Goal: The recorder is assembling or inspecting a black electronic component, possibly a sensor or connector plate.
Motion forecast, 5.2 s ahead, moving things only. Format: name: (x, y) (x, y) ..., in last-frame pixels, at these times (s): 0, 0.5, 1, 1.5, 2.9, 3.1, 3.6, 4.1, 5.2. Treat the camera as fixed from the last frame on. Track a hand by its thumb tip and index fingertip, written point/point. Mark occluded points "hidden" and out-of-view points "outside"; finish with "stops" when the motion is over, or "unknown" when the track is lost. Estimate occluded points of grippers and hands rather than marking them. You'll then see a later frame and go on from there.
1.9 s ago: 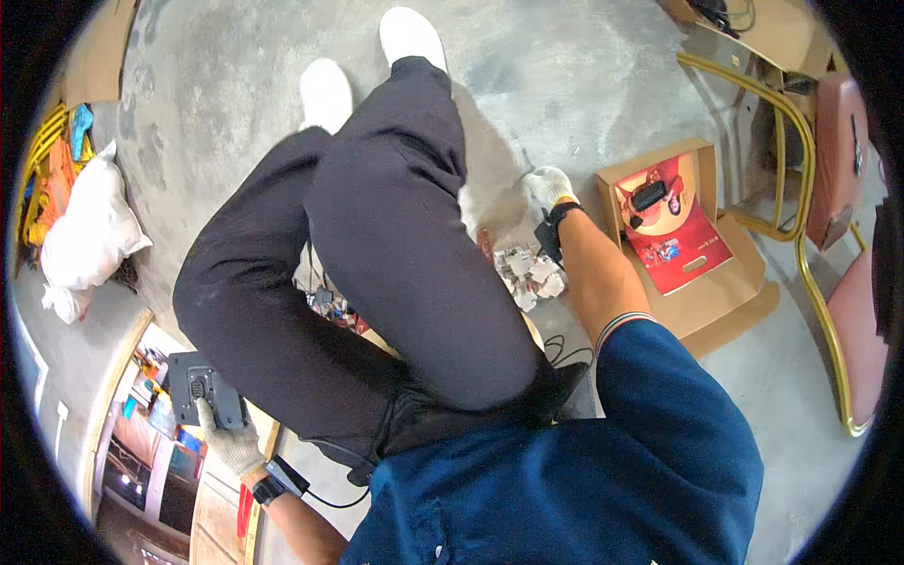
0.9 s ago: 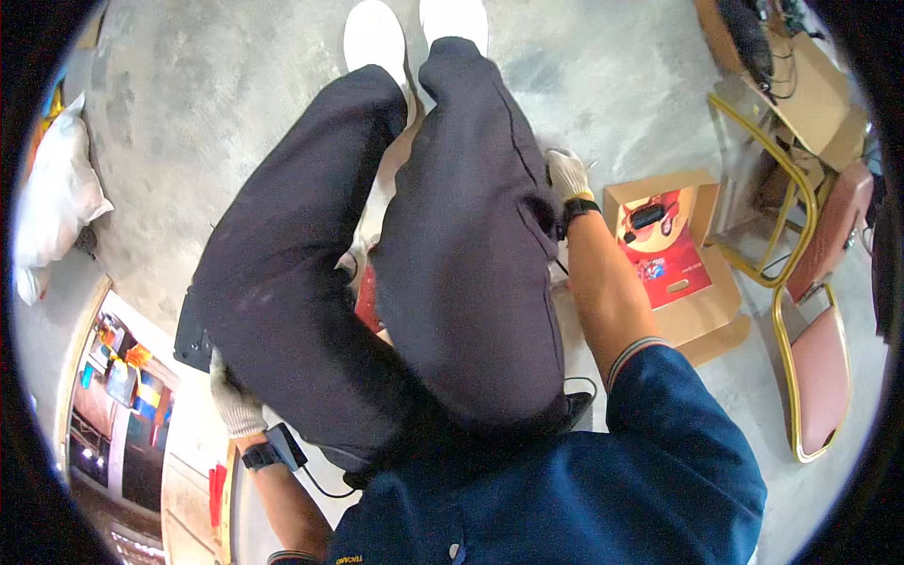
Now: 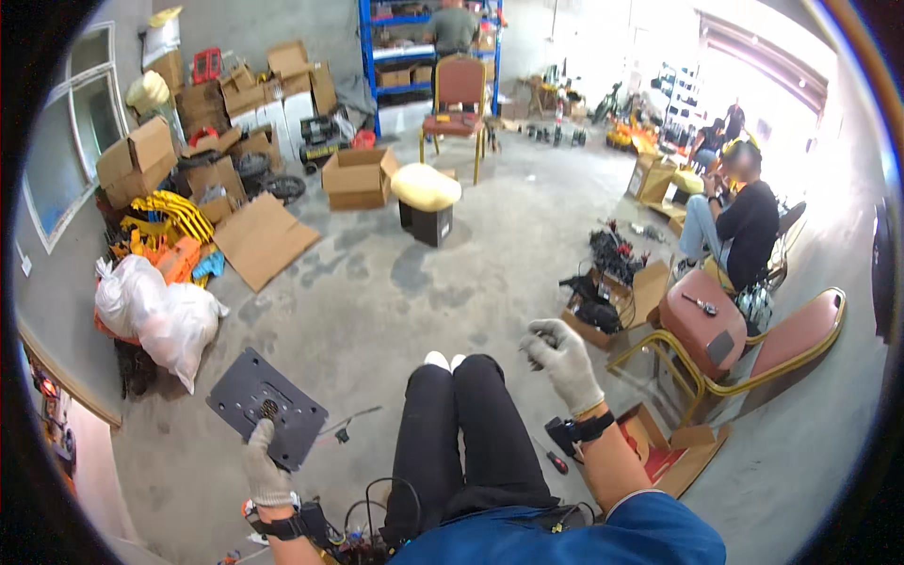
black connector plate: (268, 408) (272, 416) (276, 425) (306, 412) (345, 399) (337, 408) (345, 409) (339, 415) (337, 423)
small metal hex key: hidden (351, 347) (344, 383) hidden hidden hidden hidden hidden (355, 400)
left hand: (262, 421)/(264, 406) (271, 431)/(262, 411) (276, 437)/(269, 419) (302, 429)/(300, 402) (344, 425)/(350, 407) (332, 425)/(341, 405) (351, 430)/(354, 402) (344, 434)/(341, 404) (352, 442)/(351, 413)
right hand: (528, 339)/(529, 326) (368, 351)/(357, 338) (354, 383)/(347, 379) (345, 388)/(336, 398) (378, 386)/(364, 388) (371, 392)/(358, 393) (376, 388)/(364, 389) (382, 383)/(371, 380) (368, 401)/(363, 391)

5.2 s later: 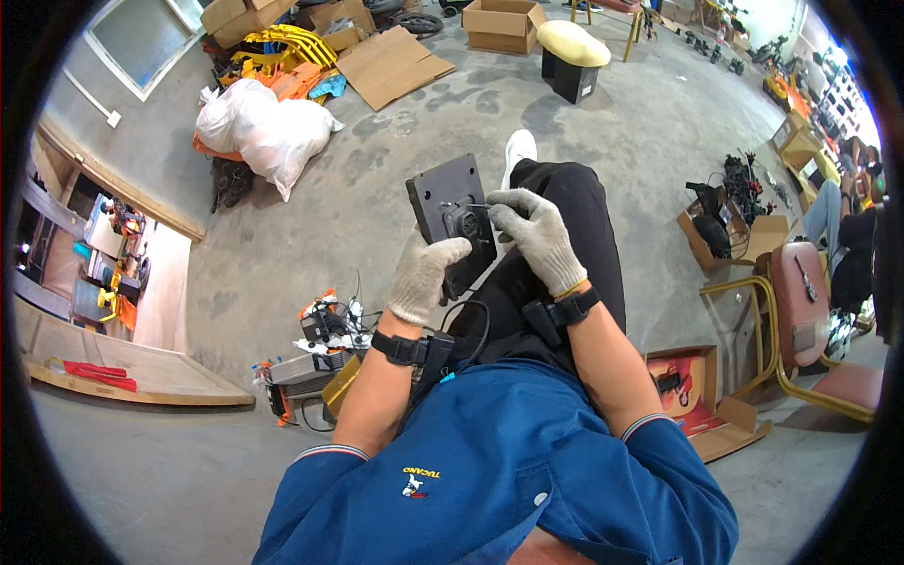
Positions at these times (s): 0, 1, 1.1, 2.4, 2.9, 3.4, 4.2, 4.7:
black connector plate: (455, 223) (455, 220) (455, 220) (458, 221) (457, 223) (457, 224) (470, 207) (496, 203)
left hand: (466, 246)/(473, 217) (468, 246)/(470, 214) (468, 246)/(472, 214) (466, 249)/(477, 217) (465, 250)/(477, 220) (468, 254)/(470, 224) (474, 250)/(469, 215) (490, 246)/(481, 196)
right hand: (495, 210)/(490, 201) (496, 199)/(497, 223) (495, 199)/(497, 221) (487, 211)/(498, 213) (486, 213)/(499, 216) (488, 209)/(498, 218) (501, 201)/(496, 232) (511, 196)/(503, 225)

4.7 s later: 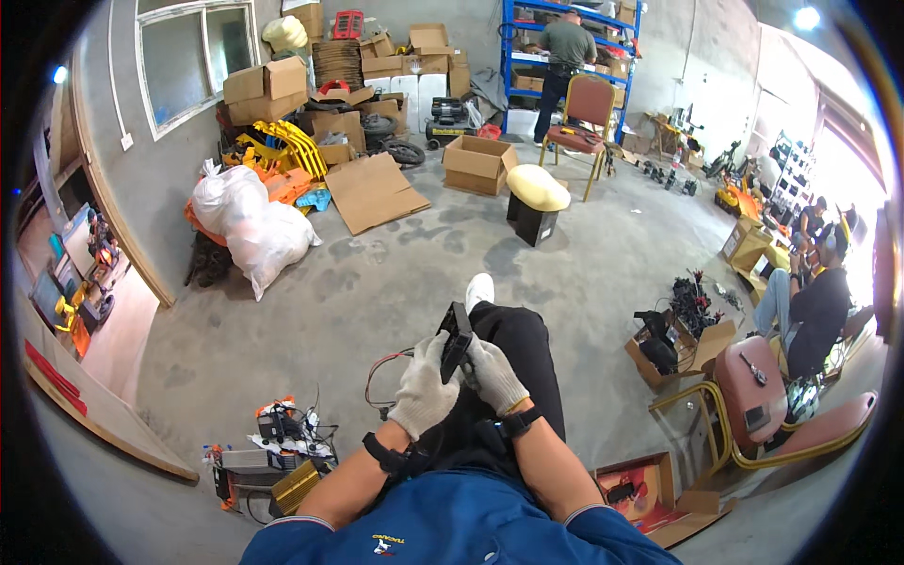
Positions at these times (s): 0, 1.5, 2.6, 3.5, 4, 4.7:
black connector plate: (455, 339) (467, 331) (434, 344) stops
left hand: (447, 374)/(442, 332) (467, 368)/(451, 331) (443, 374)/(441, 343) stops
right hand: (468, 333)/(459, 358) (472, 332)/(459, 336) (459, 332)/(453, 355) stops

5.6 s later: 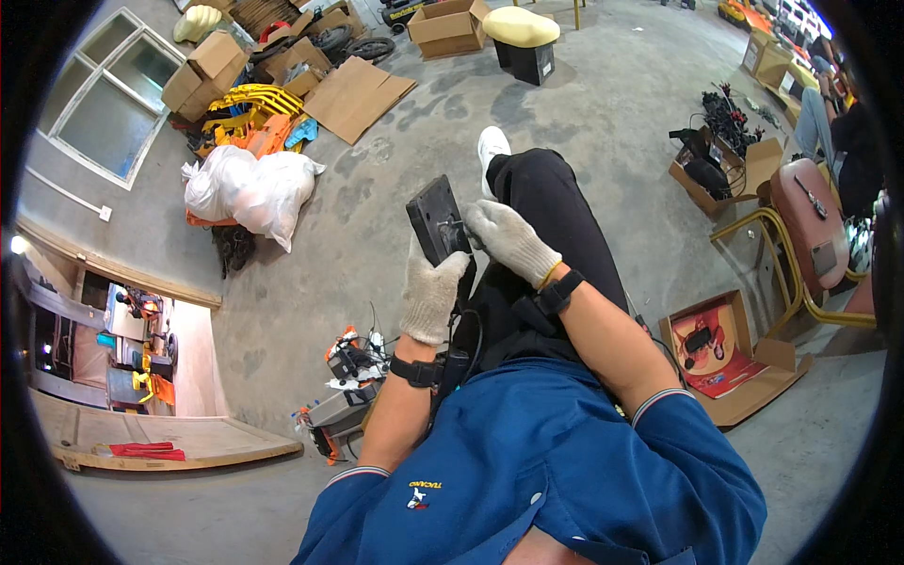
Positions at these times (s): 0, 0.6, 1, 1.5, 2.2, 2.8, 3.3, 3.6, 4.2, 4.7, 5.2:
black connector plate: (439, 226) (438, 227) (440, 226) (439, 226) (442, 228) (437, 227) (438, 232) (428, 244) (444, 227) stops
small metal hex key: (455, 222) (454, 222) (454, 222) (455, 222) (458, 223) (453, 225) (449, 228) (438, 238) (462, 224) stops
left hand: (460, 253)/(455, 226) (464, 255)/(457, 225) (463, 258)/(454, 227) (462, 255)/(451, 227) (463, 254)/(453, 224) (460, 256)/(467, 238) (453, 261)/(449, 229) (443, 270)/(439, 236) (466, 257)/(457, 226) stops
right hand: (465, 208)/(469, 230) (467, 204)/(471, 233) (463, 209)/(469, 225) (465, 213)/(470, 234) (467, 207)/(473, 231) (469, 217)/(467, 228) (461, 216)/(467, 223) (451, 222)/(455, 237) (464, 209)/(479, 230) (468, 204)/(479, 224) (476, 208)/(474, 224)

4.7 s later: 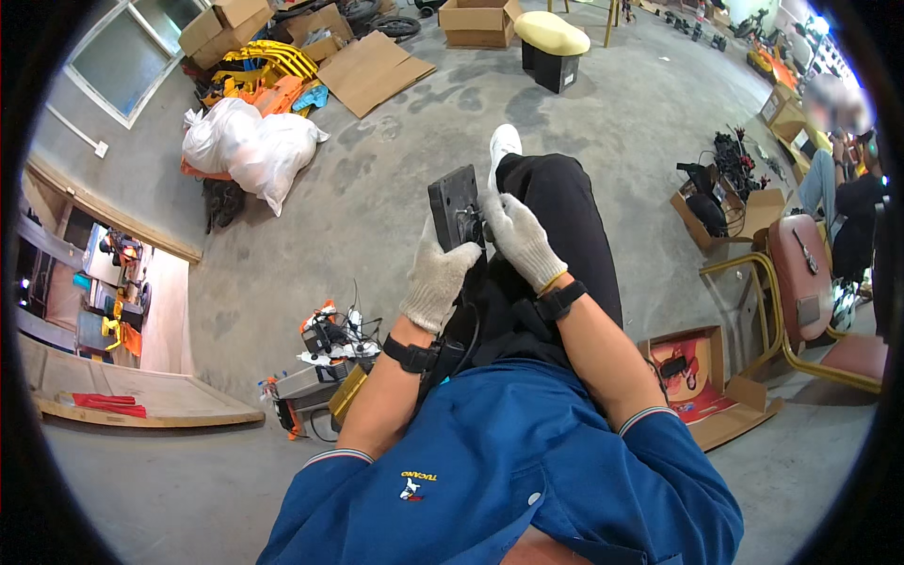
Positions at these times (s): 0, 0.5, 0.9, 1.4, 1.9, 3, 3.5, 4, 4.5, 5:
right hand: (481, 196)/(487, 218) (488, 202)/(482, 217) (490, 199)/(483, 208) (489, 202)/(488, 198) (487, 208)/(487, 201) (490, 201)/(483, 209) (486, 203)/(485, 201) (491, 201)/(488, 198) (489, 198)/(484, 209) (487, 202)/(486, 201)

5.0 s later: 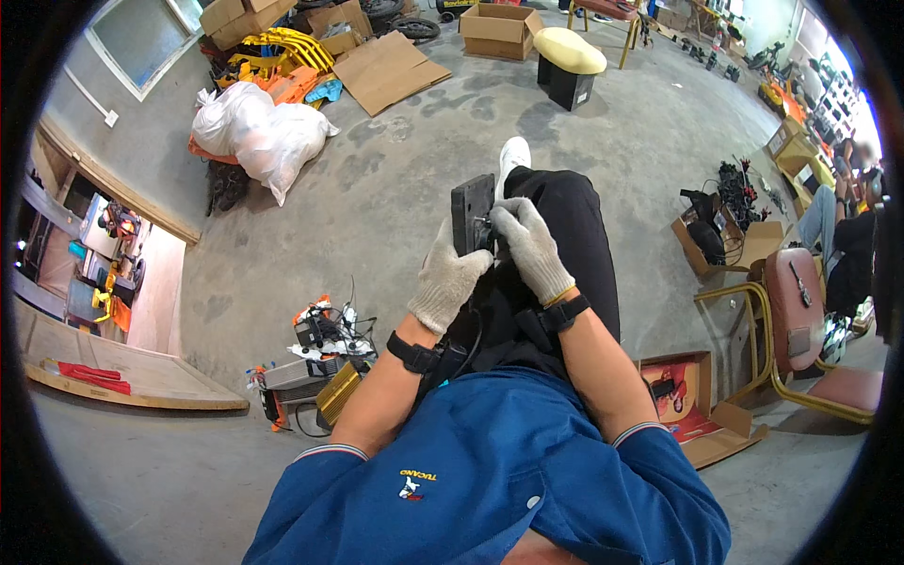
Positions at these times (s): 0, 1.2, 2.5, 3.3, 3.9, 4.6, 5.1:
black connector plate: (473, 219) (473, 220) (478, 220) (471, 221) (433, 238) (432, 221) (415, 213)
left hand: (483, 258)/(480, 221) (485, 257)/(481, 224) (492, 253)/(483, 223) (483, 256)/(481, 223) (441, 249)/(440, 231) (418, 226)/(420, 214) (399, 210)/(400, 199)
right hand: (498, 211)/(497, 209) (494, 215)/(495, 214) (493, 220)/(493, 215) (494, 222)/(495, 213) (493, 228)/(484, 222) (647, 263)/(645, 274) (615, 332)/(612, 337)

